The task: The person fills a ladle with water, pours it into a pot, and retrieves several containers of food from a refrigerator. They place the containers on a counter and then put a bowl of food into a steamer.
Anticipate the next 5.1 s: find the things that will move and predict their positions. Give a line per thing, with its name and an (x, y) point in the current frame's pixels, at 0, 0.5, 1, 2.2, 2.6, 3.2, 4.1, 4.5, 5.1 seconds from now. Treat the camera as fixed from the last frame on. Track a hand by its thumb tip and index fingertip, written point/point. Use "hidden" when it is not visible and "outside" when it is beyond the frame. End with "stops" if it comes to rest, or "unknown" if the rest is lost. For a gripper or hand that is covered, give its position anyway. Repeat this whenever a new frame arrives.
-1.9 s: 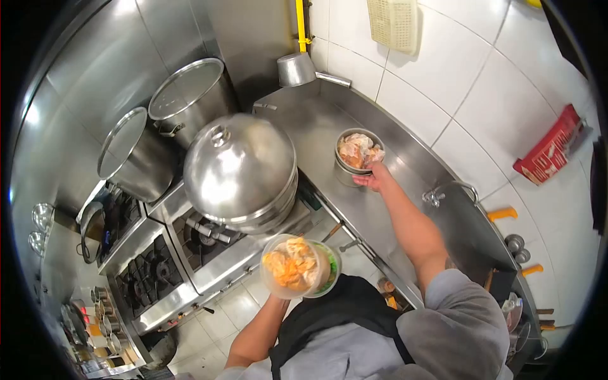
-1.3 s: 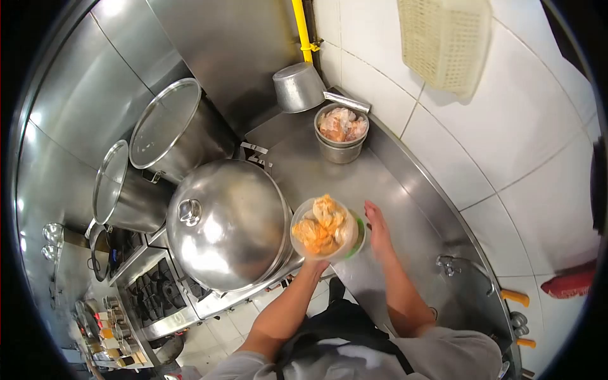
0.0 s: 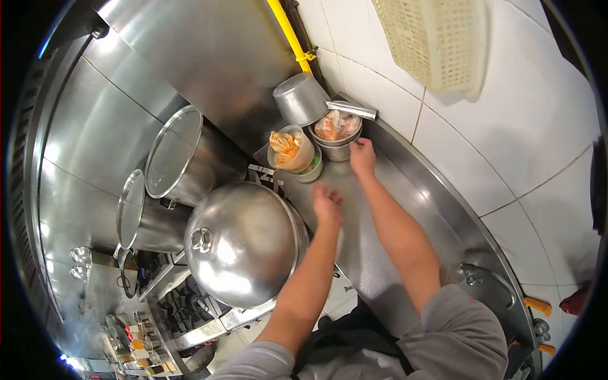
steel pot of bagged raw chicken: (336, 127) (353, 152) (394, 214) (381, 192) (372, 165) (366, 172) hidden hidden hidden
steel pot with a little pink meat: (336, 153) (353, 179) (388, 233) (336, 135) (336, 135) (336, 135) hidden hidden hidden
left hand: (320, 187)/(323, 184) (343, 213)/(337, 207) (366, 208)/(358, 201) (359, 202)/(357, 198) (362, 171)/(359, 173) (436, 282)/(436, 278) outside outside unknown
right hand: (351, 142)/(360, 139) (373, 162)/(375, 163) (424, 208)/(425, 208) (434, 239)/(432, 235) (448, 316)/(448, 314) (394, 377)/(399, 373) outside outside outside

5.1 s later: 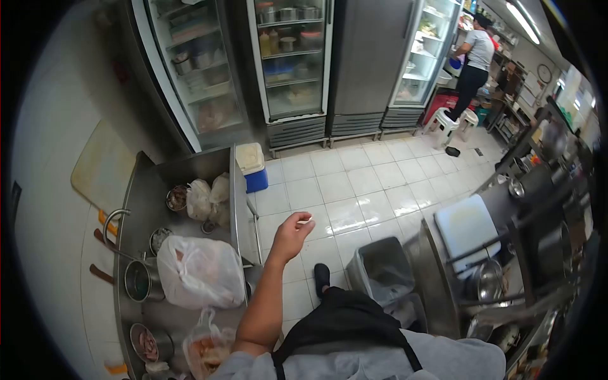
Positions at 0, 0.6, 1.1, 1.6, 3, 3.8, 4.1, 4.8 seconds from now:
steel pot with a bowl of red meat: hidden (205, 55) (205, 55) (203, 49) (195, 69) (201, 96) (205, 100) (205, 89)
small white plastic bag: hidden hidden hidden hidden (211, 68) (200, 59) hidden hidden
left hand: (312, 224)/(309, 219) (260, 198)/(258, 200) (231, 100)/(228, 103) (201, 54)/(200, 60) (188, 77)/(189, 80) (192, 102)/(192, 106) (195, 106)/(195, 111) (194, 91)/(192, 95)
right hand: (400, 341)/(401, 343) (313, 133)/(313, 135) (342, 174)/(344, 176) (295, 126)/(296, 128) (214, 63)/(211, 68) (198, 55)/(200, 54) (206, 50)/(208, 47) (212, 85)/(212, 89)

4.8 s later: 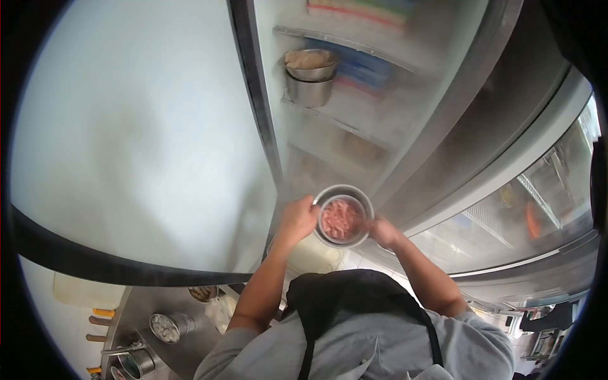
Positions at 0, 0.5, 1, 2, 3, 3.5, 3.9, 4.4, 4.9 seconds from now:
steel pot with a bowl of red meat: (342, 217) (423, 258) (435, 276) (430, 273) (364, 258) outside outside hidden hidden
steel bowl of pale sliced meat: (311, 64) (303, 65) (297, 64) (294, 78) (323, 326) outside outside hidden hidden
steel pot of gray shrimp: (309, 90) (306, 92) (301, 89) (309, 107) hidden hidden outside outside hidden
left hand: (317, 206)/(309, 209) (311, 89)/(289, 98) (301, 80)/(289, 92) (302, 96)/(300, 97) (321, 337)/(306, 327) outside outside unknown
right hand: (360, 223)/(355, 214) (427, 275)/(419, 261) (435, 290)/(429, 276) (431, 290)/(422, 277) (377, 251)/(368, 249) (337, 366)/(326, 366) outside unknown

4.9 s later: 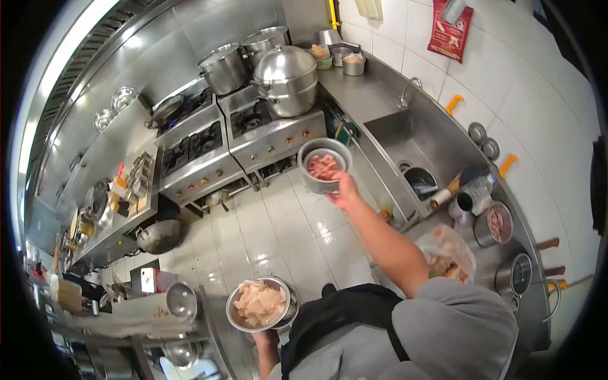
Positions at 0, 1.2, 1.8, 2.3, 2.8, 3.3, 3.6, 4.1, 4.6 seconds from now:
steel pot with a bowl of red meat: (324, 164) (333, 72) stops
steel bowl of pale sliced meat: (259, 304) (309, 96) (357, 85) (352, 69) (330, 61) stops
steel pot of gray shrimp: (288, 309) hidden (352, 91) (359, 87) (368, 72) stops
left hand: (255, 311)/(255, 301) (299, 91)/(301, 93) (342, 83)/(345, 85) (340, 63)/(340, 65) (329, 62)/(330, 65) (329, 61)/(327, 63) (340, 66)/(339, 67) (342, 75)/(343, 78) (339, 77)/(340, 80)
right hand: (334, 176)/(331, 172) (345, 69)/(347, 76) (359, 83)/(361, 85) (362, 85)/(361, 88) (370, 73)/(370, 75) (370, 72)/(370, 74) (372, 69)/(375, 69) (367, 70)/(370, 70) (367, 70)/(368, 68)

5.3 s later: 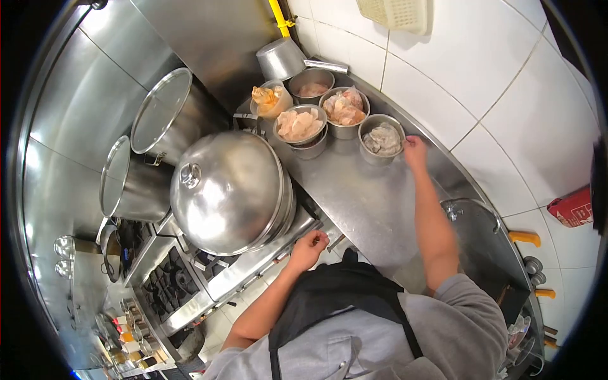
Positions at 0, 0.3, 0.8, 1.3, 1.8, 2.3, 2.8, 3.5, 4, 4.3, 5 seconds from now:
steel pot of gray shrimp: (381, 139) (381, 139) (381, 139) (381, 139) (381, 139) (381, 139) (381, 139) (380, 172) (250, 183) (261, 176) hidden
domed steel steamer lid: (226, 193) (226, 193) (226, 193) (226, 193) (226, 193) (226, 193) (227, 193) (151, 226) (147, 312) (150, 312) (209, 205)
left hand: (329, 243)/(326, 242) (303, 264)/(299, 259) (358, 247)/(357, 240) (483, 238)/(479, 233) (488, 235)/(489, 234) (427, 274)/(429, 260) (199, 182)/(192, 160) (99, 259)/(93, 241) (106, 320)/(100, 313) (108, 329)/(101, 320) (166, 196)/(159, 189)
right hand: (404, 140)/(406, 139) (406, 151)/(404, 154) (454, 226)/(455, 223) (483, 242)/(484, 240) (486, 245)/(488, 242) (455, 221)/(446, 221) (408, 147)/(407, 150) (406, 184)/(409, 184) (252, 162)/(249, 153) (250, 159)/(241, 158) (355, 156)/(354, 143)

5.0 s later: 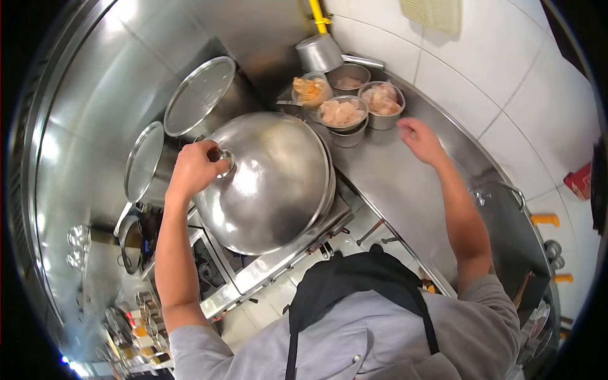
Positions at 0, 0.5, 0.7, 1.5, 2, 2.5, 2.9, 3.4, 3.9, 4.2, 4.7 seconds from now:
domed steel steamer lid: (260, 182) (279, 173) (278, 173) (277, 171) hidden hidden hidden hidden hidden hidden hidden
left hand: (224, 164)/(214, 158) (248, 152)/(238, 149) (249, 152)/(240, 149) (266, 140)/(256, 136) (408, 354)/(416, 349) outside unknown
right hand: (403, 137)/(402, 126) (468, 234)/(468, 231) (474, 228)/(473, 224) (367, 374)/(368, 373) outside outside outside outside unknown

